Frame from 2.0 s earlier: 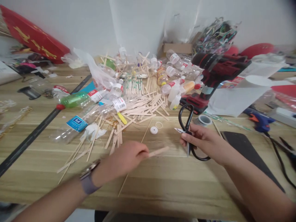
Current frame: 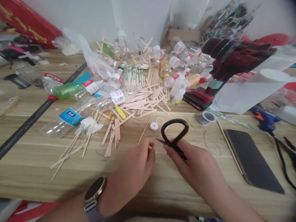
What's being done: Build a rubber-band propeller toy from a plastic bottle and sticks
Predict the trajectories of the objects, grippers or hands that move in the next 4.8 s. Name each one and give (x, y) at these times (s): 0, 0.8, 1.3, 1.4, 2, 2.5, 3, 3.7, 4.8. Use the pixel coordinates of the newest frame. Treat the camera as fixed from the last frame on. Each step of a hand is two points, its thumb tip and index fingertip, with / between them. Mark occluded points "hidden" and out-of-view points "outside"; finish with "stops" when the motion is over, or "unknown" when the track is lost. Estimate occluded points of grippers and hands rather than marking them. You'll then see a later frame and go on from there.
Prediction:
black-handled scissors: (172, 143) (176, 145) (178, 152) (175, 150) (179, 155) (182, 155) (186, 141) (182, 151) (181, 159)
flat wooden popsicle stick: (152, 147) (162, 136) (160, 142) (158, 142) (162, 142) (157, 133) (168, 143) (165, 140) (163, 140)
left hand: (152, 148)/(154, 148) (153, 152)/(159, 142) (152, 158)/(159, 143) (151, 157)/(157, 143) (154, 159)/(160, 144) (151, 151)/(158, 139) (166, 150)/(169, 147) (156, 148)/(165, 146) (158, 150)/(165, 146)
right hand: (167, 144)/(168, 145) (176, 144)/(174, 153) (166, 149)/(170, 172) (168, 148)/(167, 161) (164, 151)/(168, 181) (170, 151)/(167, 165) (173, 145)/(175, 156) (174, 152)/(170, 155) (177, 155)/(170, 151)

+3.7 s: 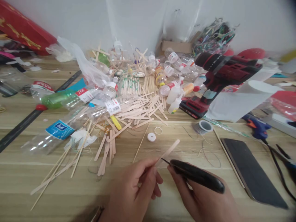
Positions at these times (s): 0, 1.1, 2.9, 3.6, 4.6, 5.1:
black-handled scissors: (183, 168) (182, 177) (192, 170) (206, 192) (179, 168) (179, 168)
flat wooden popsicle stick: (164, 157) (162, 157) (173, 160) (178, 179) (161, 156) (162, 156)
right hand: (175, 172)/(170, 174) (178, 173)/(169, 169) (182, 168)/(178, 181) (186, 191)/(175, 196) (175, 172)/(166, 168) (176, 170)/(166, 168)

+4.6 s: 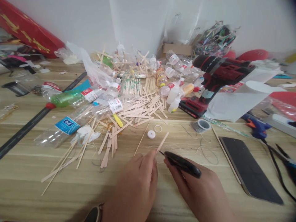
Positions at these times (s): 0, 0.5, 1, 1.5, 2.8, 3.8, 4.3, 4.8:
black-handled scissors: (176, 160) (175, 160) (173, 161) (175, 165) (175, 162) (176, 155) (174, 158) (176, 153)
left hand: (152, 160)/(158, 152) (152, 160)/(158, 152) (147, 161)/(155, 150) (152, 160)/(157, 145) (149, 162)/(155, 155) (153, 155)/(153, 167) (154, 155)/(155, 168) (156, 156)/(156, 169)
right hand: (172, 164)/(164, 161) (172, 162)/(164, 160) (168, 159)/(161, 163) (160, 157)/(164, 189) (165, 163)/(159, 167) (164, 156)/(165, 170) (166, 155)/(167, 168) (166, 154)/(167, 168)

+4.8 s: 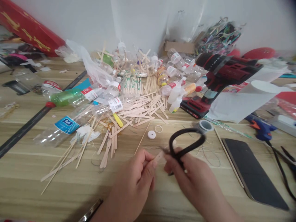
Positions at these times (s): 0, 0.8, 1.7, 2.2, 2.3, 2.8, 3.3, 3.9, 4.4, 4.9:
black-handled scissors: (177, 155) (176, 160) (173, 166) (174, 159) (175, 157) (177, 155) (176, 154) (176, 159) (171, 156) (173, 156)
flat wooden popsicle stick: (158, 157) (156, 156) (154, 158) (147, 158) (148, 159) (153, 156) stops
flat wooden popsicle stick: (122, 128) (122, 128) (122, 128) (122, 128) (122, 128) (122, 128) (124, 128) (155, 144) (156, 147) (157, 148)
left hand: (156, 158)/(156, 171) (156, 157)/(154, 170) (149, 163)/(153, 161) (141, 159)/(141, 167) (142, 159)/(141, 166) (119, 144)/(118, 147) (118, 129)/(118, 135) (149, 150)/(153, 152) (150, 153)/(157, 152) (151, 154)/(158, 155)
right hand: (166, 156)/(167, 170) (168, 159)/(169, 171) (164, 162)/(163, 177) (172, 161)/(170, 162) (172, 160)/(170, 160) (176, 156)/(171, 151) (175, 154)/(169, 153) (170, 156)/(164, 156) (168, 157)/(162, 154) (170, 158)/(164, 157)

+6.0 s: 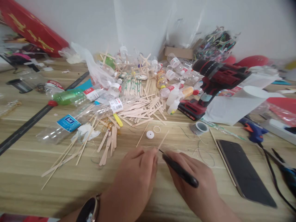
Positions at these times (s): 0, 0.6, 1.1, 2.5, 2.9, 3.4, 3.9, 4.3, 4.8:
black-handled scissors: (173, 164) (174, 164) (171, 171) (178, 158) (176, 160) (172, 164) (178, 163) (176, 165) (173, 167)
flat wooden popsicle stick: (159, 148) (159, 151) (158, 151) (161, 155) (161, 157) (159, 161) (159, 153) (158, 154) (156, 156)
left hand: (154, 157)/(158, 154) (154, 161)/(158, 154) (151, 158)/(156, 156) (158, 164)/(163, 161) (158, 164)/(166, 167) (159, 167)/(167, 166) (156, 163)/(160, 166) (150, 162)/(156, 169) (148, 162)/(153, 165)
right hand: (165, 156)/(161, 167) (162, 159)/(163, 181) (165, 160)/(160, 166) (168, 159)/(169, 175) (167, 160)/(168, 177) (166, 162)/(167, 179) (169, 164)/(168, 171) (169, 168)/(165, 170) (163, 164)/(158, 174)

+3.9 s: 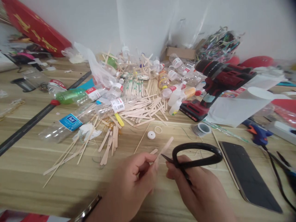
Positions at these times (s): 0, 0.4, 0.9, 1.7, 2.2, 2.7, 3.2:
black-handled scissors: (180, 164) (178, 167) (175, 168) (180, 168) (176, 164) (170, 170) (175, 164)
flat wooden popsicle stick: (161, 154) (160, 154) (158, 157) (147, 142) (157, 150) (157, 151) (159, 153)
left hand: (157, 164)/(162, 167) (152, 162)/(157, 170) (150, 162)/(155, 166) (144, 143)/(146, 151) (148, 156)/(156, 153) (149, 159)/(157, 156) (152, 163)/(157, 157)
right hand: (171, 165)/(169, 173) (171, 169)/(166, 171) (164, 165)/(159, 175) (169, 166)/(167, 182) (167, 163)/(164, 167) (169, 163)/(162, 162) (168, 162)/(162, 167)

